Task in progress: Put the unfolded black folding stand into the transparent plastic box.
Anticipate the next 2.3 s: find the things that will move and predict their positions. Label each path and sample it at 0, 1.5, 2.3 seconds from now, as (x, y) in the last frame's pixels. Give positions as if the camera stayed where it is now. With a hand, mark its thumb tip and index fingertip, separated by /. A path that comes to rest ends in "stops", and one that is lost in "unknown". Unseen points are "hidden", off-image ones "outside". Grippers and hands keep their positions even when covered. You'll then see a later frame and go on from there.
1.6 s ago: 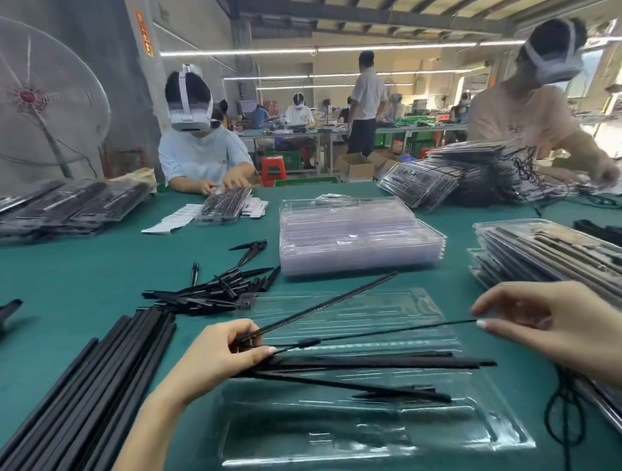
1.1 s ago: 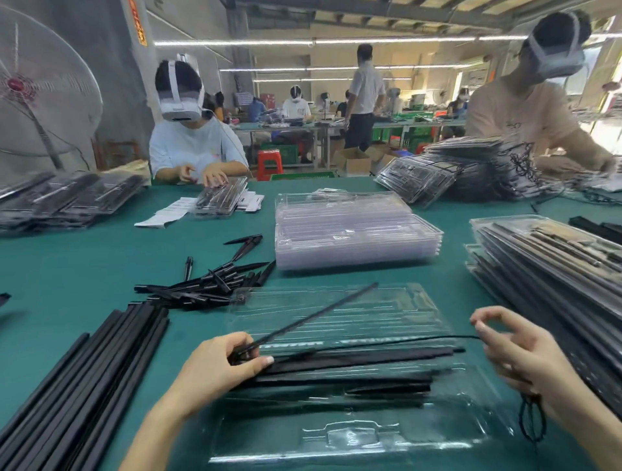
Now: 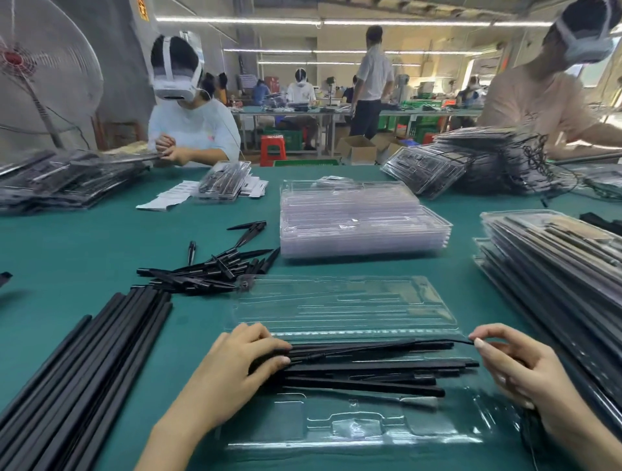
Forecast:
black cable with inline controller: (529, 418) (531, 435) (535, 441)
left hand: (289, 357)/(298, 346) (323, 363)/(330, 323) (319, 371)/(321, 328)
right hand: (479, 347)/(469, 340) (461, 353)/(458, 360) (457, 367)/(466, 368)

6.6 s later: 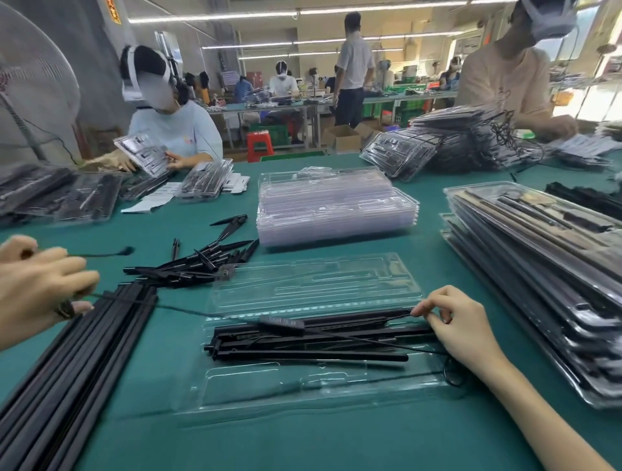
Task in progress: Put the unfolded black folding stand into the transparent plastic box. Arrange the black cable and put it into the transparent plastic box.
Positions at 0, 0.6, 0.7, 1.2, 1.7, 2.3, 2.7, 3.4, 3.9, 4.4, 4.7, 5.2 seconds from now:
black cable with inline controller: (280, 325) (288, 379) (290, 378) (331, 381) (331, 380) (325, 380) (338, 379) (335, 377) (344, 375) (375, 365) (408, 322) (414, 323)
left hand: (69, 318)/(77, 305) (302, 410)/(304, 384) (309, 381)/(314, 358) (342, 377)/(347, 363) (341, 378)/(341, 368) (339, 333)/(346, 290) (367, 348)/(368, 311) (366, 345)/(374, 315) (363, 342)/(375, 310) (368, 345)/(391, 308) (376, 349)/(408, 314) (406, 321)/(413, 319)
right hand: (428, 317)/(413, 318) (425, 314)/(413, 312) (425, 313)/(414, 310) (440, 306)/(424, 301) (441, 310)/(424, 305) (478, 318)/(450, 293) (469, 359)/(450, 322) (464, 298)/(457, 298) (461, 287)/(450, 290) (479, 310)/(440, 276) (459, 299)/(437, 275) (462, 310)/(430, 287)

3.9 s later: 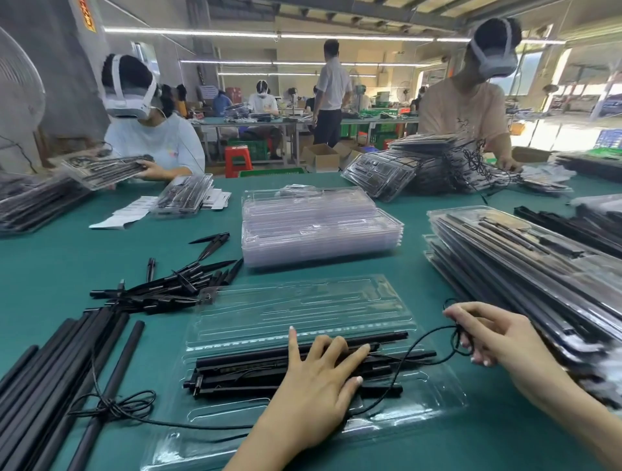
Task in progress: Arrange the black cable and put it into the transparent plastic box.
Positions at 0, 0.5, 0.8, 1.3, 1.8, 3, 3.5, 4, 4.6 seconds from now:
black cable with inline controller: (348, 415) (376, 399) (407, 351) (411, 352) (413, 362) (386, 398) (391, 396) (376, 403) (385, 407)
left hand: (360, 372)/(369, 337) (364, 374)/(385, 334) (371, 378)/(401, 340) (401, 348)/(407, 345) (401, 345)/(410, 334) (381, 397)/(379, 343) (383, 396)/(382, 340) (367, 365)/(391, 342) (404, 408)/(400, 371)
right hand: (455, 313)/(445, 315) (471, 335)/(433, 301) (452, 324)/(432, 300) (455, 335)/(424, 312) (463, 352)/(433, 331) (511, 391)/(462, 360) (421, 403)/(404, 399) (389, 417)/(374, 394) (418, 398)/(398, 376)

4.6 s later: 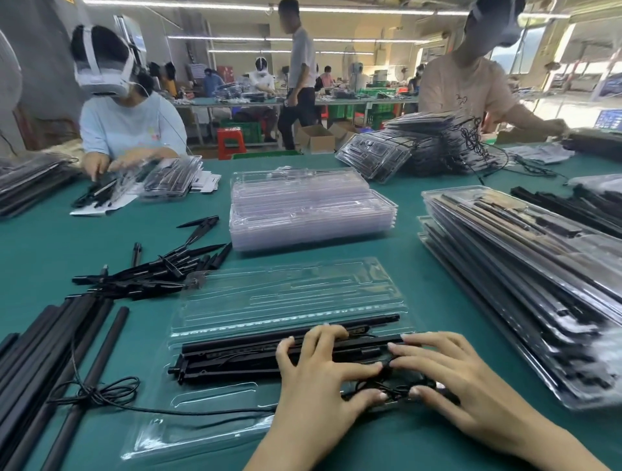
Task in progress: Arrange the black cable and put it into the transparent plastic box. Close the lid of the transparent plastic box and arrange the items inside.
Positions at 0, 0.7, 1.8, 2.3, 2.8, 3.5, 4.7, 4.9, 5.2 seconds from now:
black cable with inline controller: (374, 390) (384, 395) (313, 401) hidden hidden (313, 402) stops
transparent plastic clamshell box: (287, 351) (287, 351) (287, 351) (303, 335) (305, 375) (290, 376) (291, 373) stops
left hand: (393, 391)/(390, 353) (398, 381)/(400, 356) (368, 425)/(377, 424) unknown
right hand: (408, 381)/(388, 359) (410, 391)/(403, 388) (405, 322)/(389, 296) (449, 234)/(399, 253) (364, 327)/(356, 313) (383, 370)/(346, 335) (380, 371)/(344, 332) (377, 368)/(345, 326) (365, 365)/(343, 327)

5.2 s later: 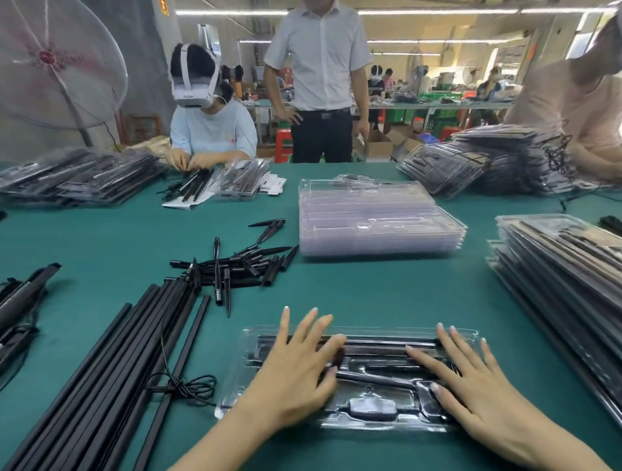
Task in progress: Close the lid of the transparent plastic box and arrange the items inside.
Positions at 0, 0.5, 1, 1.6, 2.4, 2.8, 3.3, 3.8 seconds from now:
transparent plastic clamshell box: (360, 379) (357, 384) (347, 382) (349, 385) (352, 383) (349, 386) (352, 386) (355, 393)
left hand: (339, 361)/(343, 332) (395, 379)/(417, 349) (394, 376)/(426, 357) (392, 376)/(425, 360) (427, 407)/(412, 334) stops
right hand: (429, 386)/(409, 345) (465, 354)/(443, 314) (454, 378)/(434, 340) (473, 388)/(455, 343) (483, 368)/(475, 324) (508, 403)/(537, 428) (488, 395)/(533, 428) (508, 417)/(449, 334)

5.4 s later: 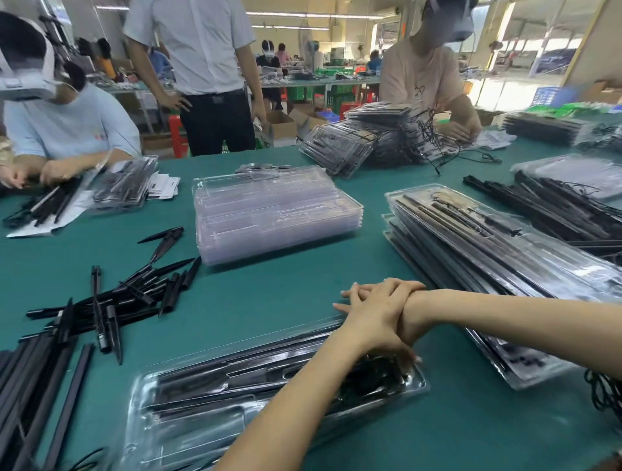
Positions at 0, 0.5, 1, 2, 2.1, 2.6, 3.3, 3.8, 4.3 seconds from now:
transparent plastic clamshell box: (272, 400) (268, 405) (283, 393) (282, 387) (283, 386) (285, 384) (290, 384) stops
left hand: (417, 363)/(419, 284) (415, 367)/(402, 274) (356, 357)/(341, 275) (291, 414)/(267, 329) (291, 413)/(269, 331) (297, 399)/(286, 326) (283, 386)/(276, 324) (280, 393)/(267, 329) (302, 406)/(293, 329)

